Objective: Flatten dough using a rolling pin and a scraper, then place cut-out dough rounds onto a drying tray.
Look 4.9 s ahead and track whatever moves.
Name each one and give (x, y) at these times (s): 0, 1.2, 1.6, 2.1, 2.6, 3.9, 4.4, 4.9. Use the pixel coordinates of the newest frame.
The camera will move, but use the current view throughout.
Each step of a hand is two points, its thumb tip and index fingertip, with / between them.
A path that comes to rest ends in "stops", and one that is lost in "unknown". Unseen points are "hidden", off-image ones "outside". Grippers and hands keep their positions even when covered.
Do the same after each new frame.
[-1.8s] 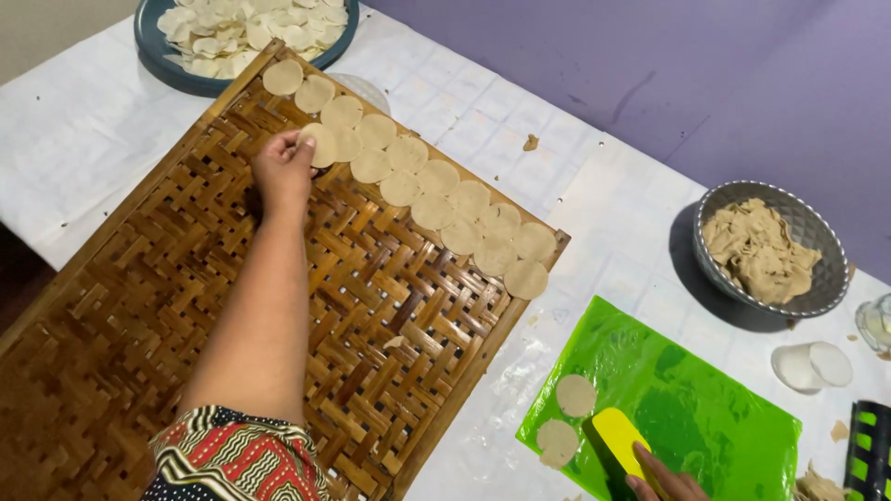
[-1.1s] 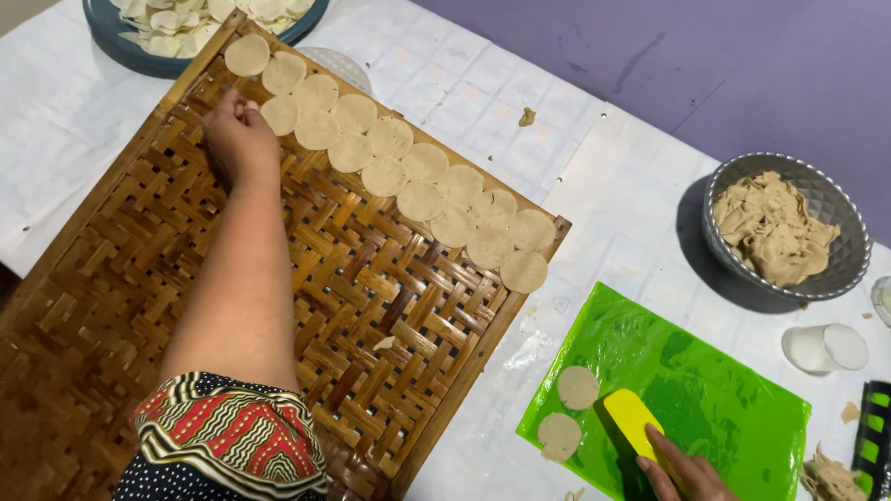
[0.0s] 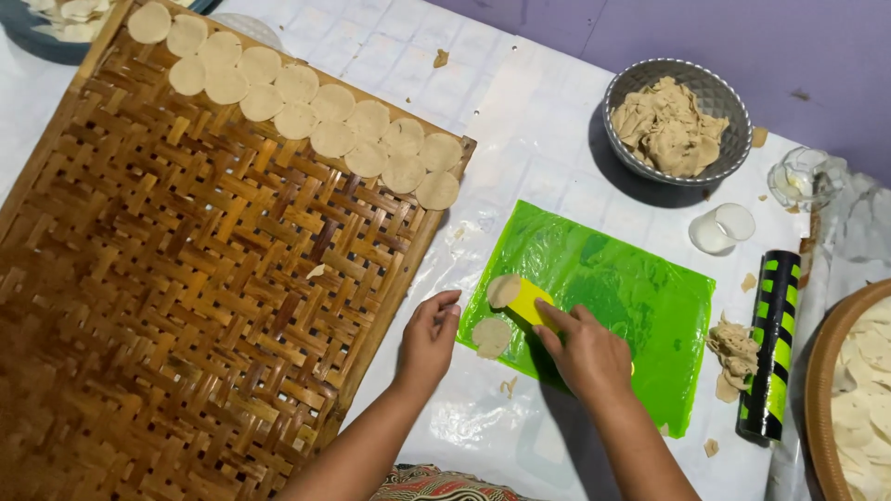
yellow plastic spatula: (555, 319) (571, 326) (577, 326) (600, 330) (573, 368) (578, 320) (591, 339) (604, 359)
thin dough round: (504, 291) (188, 65) (189, 61) (184, 55) (171, 59) stops
thin dough round: (491, 335) (491, 335) (491, 335) (491, 335) (491, 335) (149, 110) (150, 44) (148, 61)
left hand: (457, 312)/(460, 296) (161, 59)/(162, 53) (164, 50)/(166, 45) (208, 80)/(189, 56) (373, 251)/(379, 225) (128, 104)/(128, 96) (126, 32)/(126, 26) (142, 62)/(109, 43)
right hand: (542, 334)/(539, 310) (558, 340)/(564, 310) (565, 338)/(573, 309) (580, 337)/(587, 310) (553, 377)/(551, 352) (566, 335)/(571, 303) unknown

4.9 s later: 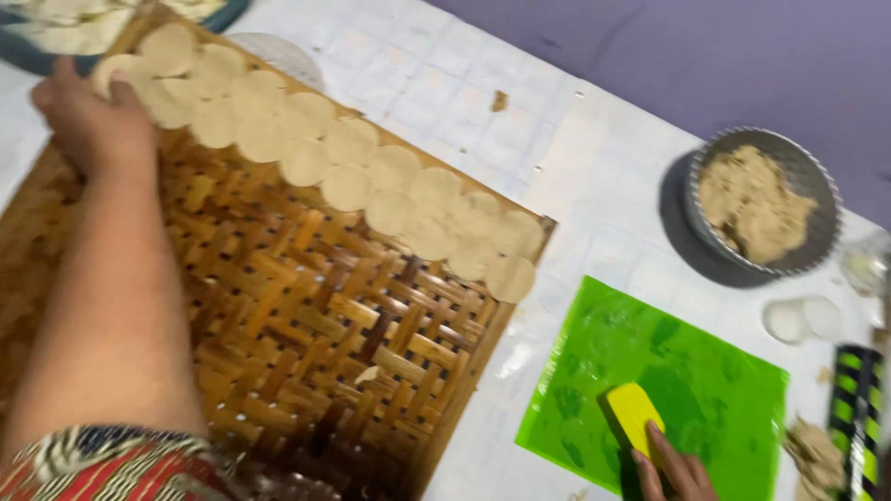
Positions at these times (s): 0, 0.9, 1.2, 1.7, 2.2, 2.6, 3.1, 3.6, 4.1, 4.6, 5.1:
yellow plastic spatula: (650, 443) (699, 500) (699, 500) outside outside outside stops
green and black striped rolling pin: (852, 431) (852, 431) (852, 431) (852, 431) (852, 431) (817, 439) (722, 424) (659, 376) (666, 397) (657, 405) (673, 442)
portion of tan dough: (816, 456) hidden hidden (671, 407) (659, 397) (650, 390) (640, 382) stops
left hand: (113, 79)/(68, 55) (578, 467)/(579, 430) (584, 470)/(581, 433) (591, 454)/(589, 426) (726, 405)/(715, 363) (749, 421)/(724, 357) (727, 366)/(722, 316) (648, 327)/(637, 294) (648, 359)/(631, 322) (628, 417)/(634, 373) (650, 434)/(637, 393)
right hand: (636, 461)/(655, 432) (776, 457)/(779, 416) (798, 432)/(790, 419) (698, 458)/(724, 415) outside (792, 470)/(841, 464) (756, 474)/(753, 424) (720, 372)/(716, 349) (704, 411)/(737, 378) (698, 447)/(708, 399) (700, 462)/(738, 415)

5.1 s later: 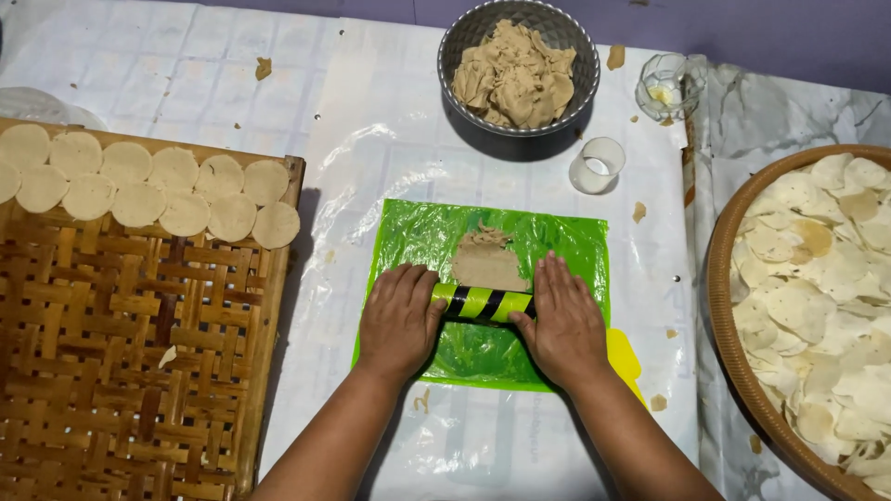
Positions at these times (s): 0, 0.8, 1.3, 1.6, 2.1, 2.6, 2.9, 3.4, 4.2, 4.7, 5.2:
green and black striped rolling pin: (482, 303) (479, 283) (481, 283) (487, 239) (481, 271) (501, 292) (496, 323) (502, 361) (524, 323) (476, 355) (485, 304)
left hand: (448, 301)/(437, 271) (436, 263)/(428, 232) (446, 262)/(432, 232) (453, 182)/(437, 159) (443, 256)/(443, 222) (463, 236)/(445, 194) (446, 281)/(445, 246) (439, 333)/(418, 283) (413, 301)/(413, 269) (442, 308)/(443, 280) (449, 245)/(445, 211)
right hand: (510, 313)/(539, 261) (507, 263)/(533, 231) (508, 270)/(535, 235) (518, 188)/(536, 166) (513, 250)/(530, 227) (537, 227)/(552, 208) (525, 273)/(536, 246) (533, 356)/(533, 310) (570, 363)/(591, 320) (518, 342)/(542, 311) (531, 255)/(544, 230)

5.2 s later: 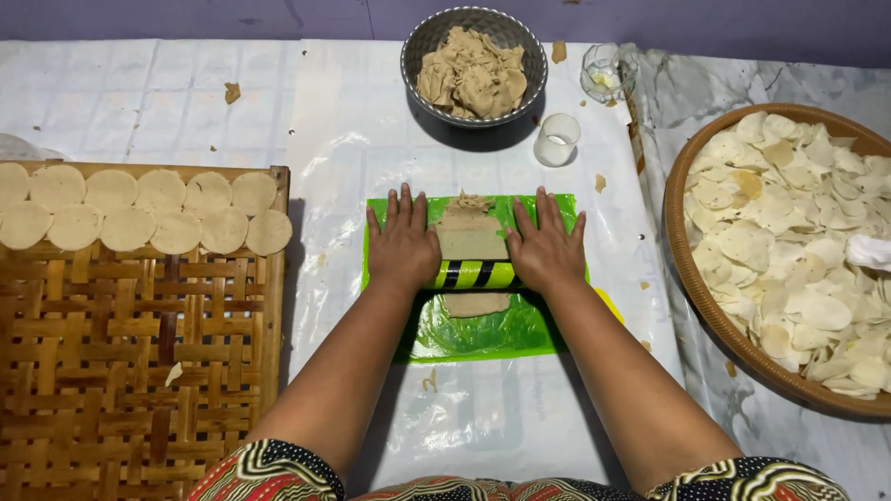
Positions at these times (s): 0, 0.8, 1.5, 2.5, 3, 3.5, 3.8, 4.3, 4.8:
green and black striped rolling pin: (475, 274) (480, 293) (478, 246) (476, 295) (480, 333) (484, 333) (480, 292) (470, 228) (472, 250)
left hand: (430, 227)/(421, 197) (441, 259)/(434, 229) (433, 183)/(424, 153) (435, 279)/(427, 245) (438, 351)/(433, 308) (418, 345)/(434, 315) (441, 296)/(431, 261) (428, 183)/(421, 159) (439, 232)/(420, 196)
right hand: (509, 226)/(516, 204) (512, 264)/(525, 233) (498, 182)/(517, 157) (500, 270)/(514, 239) (506, 339)/(523, 287) (539, 347)/(530, 313) (505, 301)/(527, 264) (491, 178)/(504, 160) (493, 229)/(513, 199)

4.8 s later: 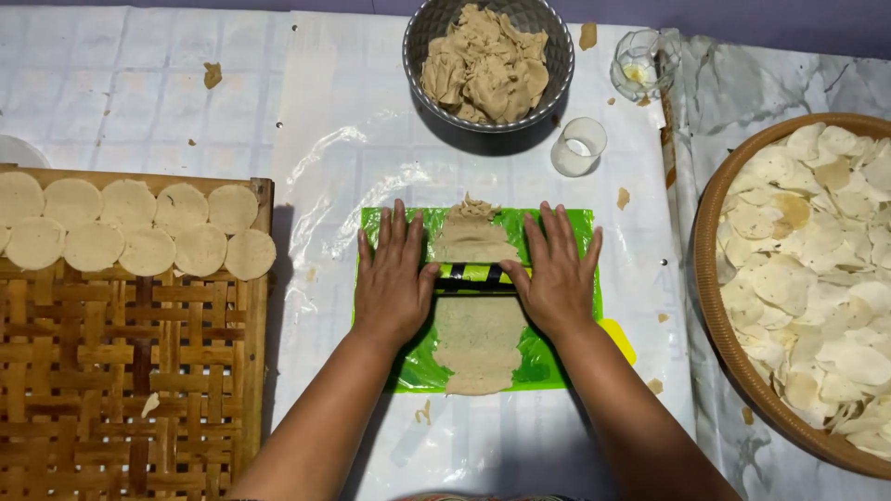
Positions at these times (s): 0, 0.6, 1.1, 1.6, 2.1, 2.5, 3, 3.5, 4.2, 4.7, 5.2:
yellow plastic spatula: (621, 345) (621, 345) (621, 345) (621, 345) (621, 345) (621, 345) hidden hidden (623, 364) (520, 219) (565, 217)
green and black striped rolling pin: (475, 278) (469, 236) (475, 217) (487, 281) (475, 225) (481, 271) (474, 207) (475, 234) (473, 270) (466, 268) (479, 269)
left hand: (438, 260)/(419, 214) (431, 216)/(418, 187) (454, 180)/(429, 149) (445, 287)/(439, 243) (440, 170)/(424, 139) (442, 276)/(427, 231) (424, 149)/(411, 119) (430, 197)/(417, 158) (428, 287)/(420, 249) (430, 266)/(422, 249) (441, 181)/(442, 158)
right hand: (501, 256)/(526, 219) (484, 230)/(515, 199) (498, 243)/(503, 205) (494, 297)/(514, 252) (492, 176)/(510, 148) (491, 282)/(518, 230) (486, 152)/(508, 156) (535, 210)/(537, 195) (615, 376)/(634, 371) (495, 219)/(497, 215) (546, 214)/(550, 214)

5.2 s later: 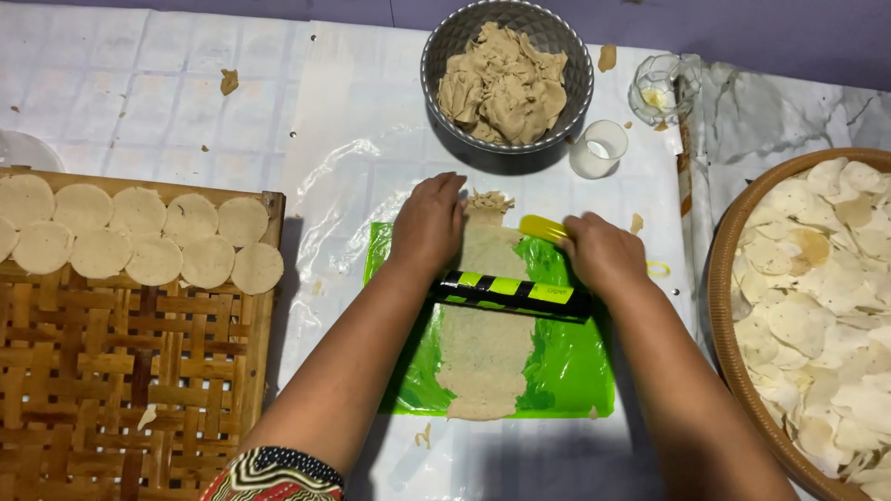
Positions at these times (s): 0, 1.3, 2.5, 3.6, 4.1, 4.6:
yellow plastic spatula: (585, 244) (649, 318) stops
green and black striped rolling pin: (494, 292) (545, 305) (469, 382) (460, 356) (446, 411) (467, 338)
left hand: (461, 204)/(463, 180) (443, 366)/(423, 333) (399, 381)/(398, 341) (404, 321)/(388, 281) (397, 455)/(396, 412) (421, 328)/(410, 287)
right hand: (565, 240)/(569, 240) (568, 375)/(590, 329) (462, 413)/(476, 360) (487, 314)/(506, 278) (501, 446)/(494, 397) (490, 341)/(521, 307)

